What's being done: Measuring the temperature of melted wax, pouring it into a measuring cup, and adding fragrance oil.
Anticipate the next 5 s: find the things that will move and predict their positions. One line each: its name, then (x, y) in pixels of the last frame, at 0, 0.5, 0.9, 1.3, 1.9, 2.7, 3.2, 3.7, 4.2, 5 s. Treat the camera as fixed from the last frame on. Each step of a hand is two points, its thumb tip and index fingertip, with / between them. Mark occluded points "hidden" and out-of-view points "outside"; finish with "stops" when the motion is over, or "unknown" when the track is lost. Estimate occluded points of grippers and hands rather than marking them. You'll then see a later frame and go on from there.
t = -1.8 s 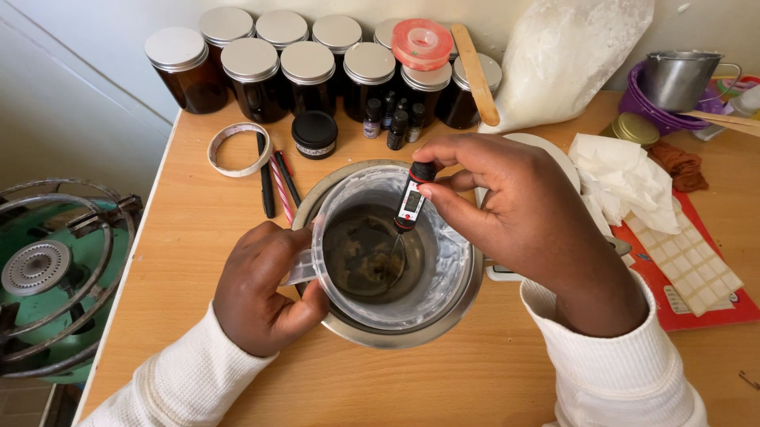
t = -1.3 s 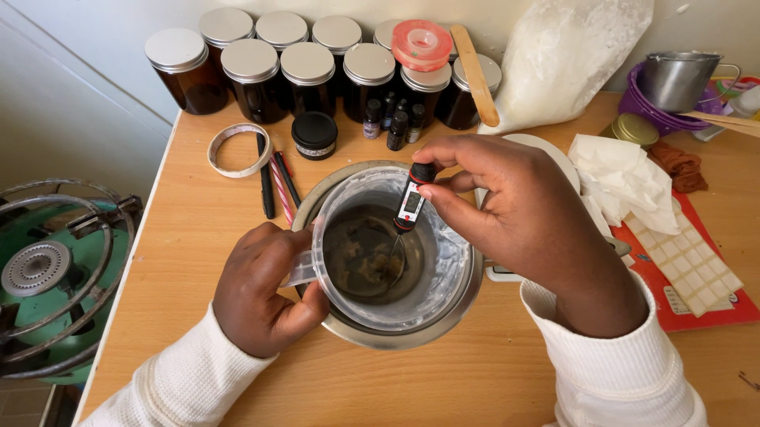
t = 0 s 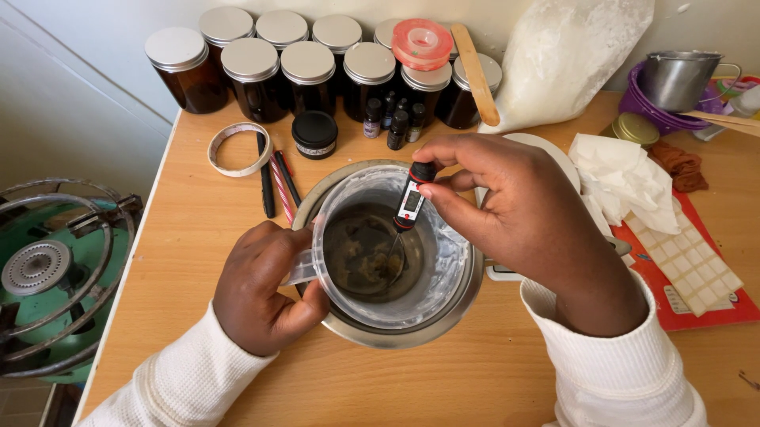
left hand: (324, 281)/(322, 235) (324, 282)/(322, 234) (325, 280)/(323, 234) (324, 281)/(322, 235) (324, 282)/(322, 235) (325, 281)/(321, 235) (308, 282)/(320, 234) (309, 267)/(323, 225) stops

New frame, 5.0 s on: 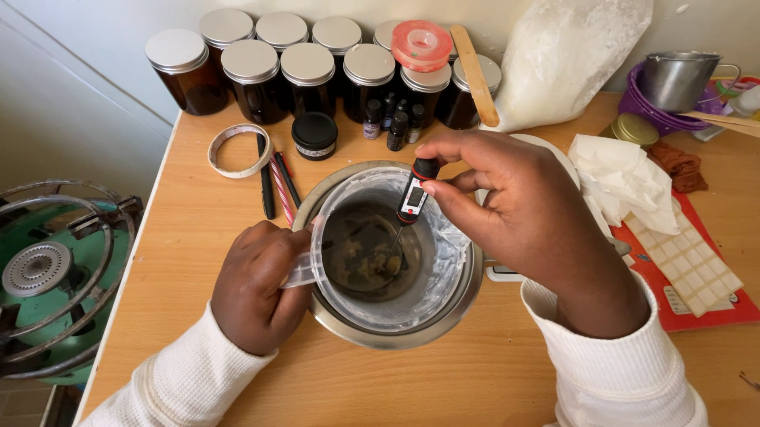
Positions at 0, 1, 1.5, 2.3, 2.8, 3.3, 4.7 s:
right hand: (428, 190)/(418, 154) (426, 191)/(417, 157) (427, 191)/(418, 156) (427, 190)/(418, 156) (426, 192)/(418, 157) (426, 194)/(418, 159) (429, 198)/(426, 170)

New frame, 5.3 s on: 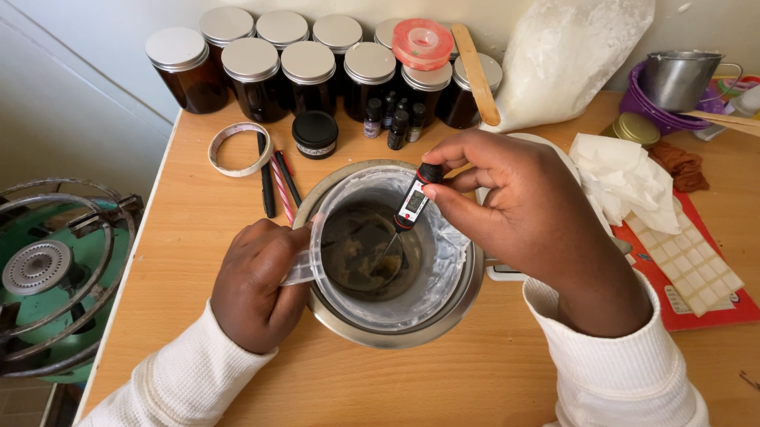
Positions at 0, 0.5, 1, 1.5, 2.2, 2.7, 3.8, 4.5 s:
digital probe thermometer: (414, 203) (413, 202) (414, 202) (414, 202) (413, 202) (414, 202) (413, 203) (470, 153)
right hand: (430, 196)/(427, 165) (430, 195)/(424, 163) (430, 197)/(424, 165) (430, 197)/(425, 162) (430, 196)/(424, 162) (429, 197)/(424, 163) (428, 196)/(423, 164) (512, 123)/(530, 92)

